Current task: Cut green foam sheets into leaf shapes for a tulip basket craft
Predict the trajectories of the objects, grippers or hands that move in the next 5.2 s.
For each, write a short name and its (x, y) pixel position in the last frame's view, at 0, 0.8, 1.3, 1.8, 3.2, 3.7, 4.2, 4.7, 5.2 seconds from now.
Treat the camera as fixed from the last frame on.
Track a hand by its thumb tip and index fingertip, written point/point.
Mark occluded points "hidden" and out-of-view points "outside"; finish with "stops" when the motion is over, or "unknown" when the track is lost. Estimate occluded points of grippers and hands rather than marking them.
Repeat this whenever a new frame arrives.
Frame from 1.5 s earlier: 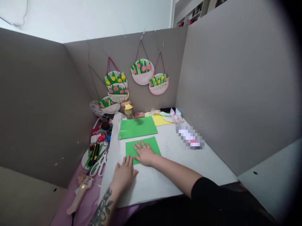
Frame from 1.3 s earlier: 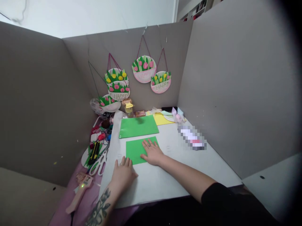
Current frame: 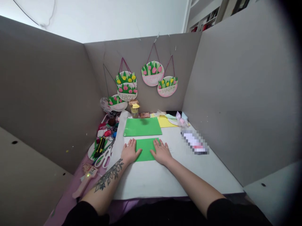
small green foam sheet: (145, 149) (144, 149) (145, 149) (151, 148) (146, 149) stops
left hand: (141, 149)/(136, 140) (128, 141)/(129, 138) (133, 144)/(137, 147) (148, 151)/(150, 145) (129, 145)/(128, 140) (153, 154)/(151, 144) (145, 151)/(142, 142) stops

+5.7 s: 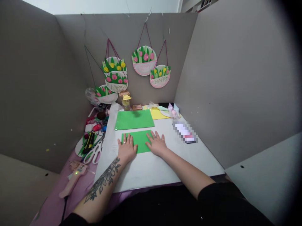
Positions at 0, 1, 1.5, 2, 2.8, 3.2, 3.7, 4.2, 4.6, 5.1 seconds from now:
black and yellow utility knife: (89, 141) (89, 141) (90, 138) (80, 127) (145, 138) (157, 135) (156, 136) stops
bunch of green foam leaves: (85, 146) (85, 146) (85, 146) (85, 146) (85, 146) (85, 146) (88, 143) (88, 141) (87, 141) (83, 141)
left hand: (137, 144)/(133, 136) (98, 145)/(99, 139) (93, 142)/(88, 139) (86, 130)/(82, 130) (134, 142)/(136, 140) (84, 145)/(77, 146) (88, 142)/(76, 143) (96, 145)/(80, 136) (92, 147)/(74, 139) (86, 144)/(81, 142)
right hand: (145, 142)/(146, 134) (145, 148)/(145, 138) (135, 157)/(135, 144) unknown

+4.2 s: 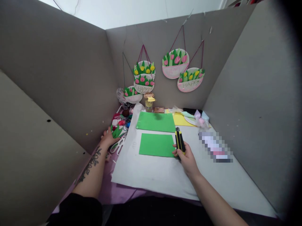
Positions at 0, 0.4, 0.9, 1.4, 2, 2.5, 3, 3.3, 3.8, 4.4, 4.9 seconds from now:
black and yellow utility knife: (180, 143) (179, 143) (178, 142) (178, 142) (177, 143) (178, 143) (177, 143) (177, 143) (173, 149) (180, 120) (177, 105)
white scissors: (118, 143) (118, 143) (118, 143) (118, 143) (118, 143) (116, 138) (114, 133) (113, 131) (158, 138) (171, 123) (169, 117)
left hand: (119, 137)/(109, 127) (116, 138)/(104, 128) (112, 135)/(108, 132) (114, 133)/(107, 130) (119, 138)/(106, 129) (122, 143)/(119, 143) unknown
right hand: (177, 148)/(179, 142) (177, 148)/(178, 142) (176, 149)/(178, 142) (175, 148)/(177, 142) (175, 149)/(177, 142) (175, 149)/(177, 143) (174, 149)/(177, 142) (175, 149)/(177, 143) (165, 151)/(165, 149) (174, 126)/(177, 124) (175, 110)/(175, 108)

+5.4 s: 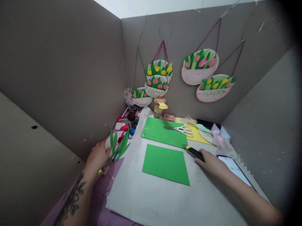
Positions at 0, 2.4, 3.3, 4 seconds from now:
black and yellow utility knife: (195, 154) (203, 161) stops
white paper plate: (117, 144) (157, 157) (176, 155) (174, 154)
bunch of green foam leaves: (119, 145) (156, 154) (171, 152) (161, 145)
blue pencil: (115, 156) (165, 178) (182, 167) (181, 172)
dark red ribbon piece: (120, 140) (154, 145) (165, 147) (167, 146)
magenta ribbon strips: (122, 136) (161, 144) (175, 146) (172, 149)
right hand: (196, 159)/(199, 156) (169, 156)/(167, 151) (184, 157)/(186, 148) (169, 152)/(172, 143)

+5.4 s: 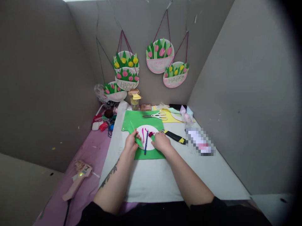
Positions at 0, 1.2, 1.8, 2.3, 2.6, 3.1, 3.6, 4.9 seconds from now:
bunch of green foam leaves: (137, 138) (140, 133) (129, 131) (133, 131) (131, 131) (135, 134) (128, 135) (126, 133)
blue pencil: (146, 143) (146, 143) (148, 144) (147, 134) (135, 142) (139, 147) (132, 145) (129, 148)
left hand: (137, 129)/(136, 129) (142, 129)/(145, 131) (137, 128)/(134, 126) (140, 129)/(140, 131) (137, 128)/(137, 132) (141, 132)/(141, 133) (135, 132)/(133, 133) (133, 130)/(132, 132)
right hand: (153, 141)/(156, 136) (144, 139)/(144, 134) (149, 136)/(148, 137) (146, 142)/(144, 138) (155, 136)/(149, 132) (151, 133)/(151, 130) (128, 118)/(126, 114) (143, 137)/(145, 135)

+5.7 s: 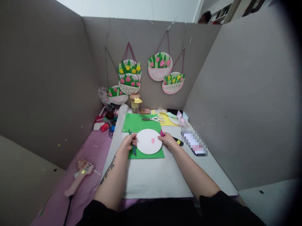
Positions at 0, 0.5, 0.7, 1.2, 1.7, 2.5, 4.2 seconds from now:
white paper plate: (149, 141) (152, 141) (152, 143) (151, 144) (153, 142) (231, 190) (106, 131)
bunch of green foam leaves: (131, 136) (135, 135) (137, 136) (137, 136) (137, 136) (138, 132) hidden
blue pencil: (134, 146) (134, 146) (134, 146) (134, 147) (135, 147) (140, 144) hidden
magenta ribbon strips: (162, 134) (159, 137) (157, 138) (156, 136) (168, 146) (191, 165) (165, 131)
pink foam petal: (153, 141) (157, 141) (157, 142) (156, 143) (172, 121) hidden hidden
left hand: (137, 134)/(135, 135) (143, 139)/(139, 139) (142, 142)/(140, 142) (142, 142)/(140, 141) (143, 141)/(140, 140) (146, 133)/(146, 133) unknown

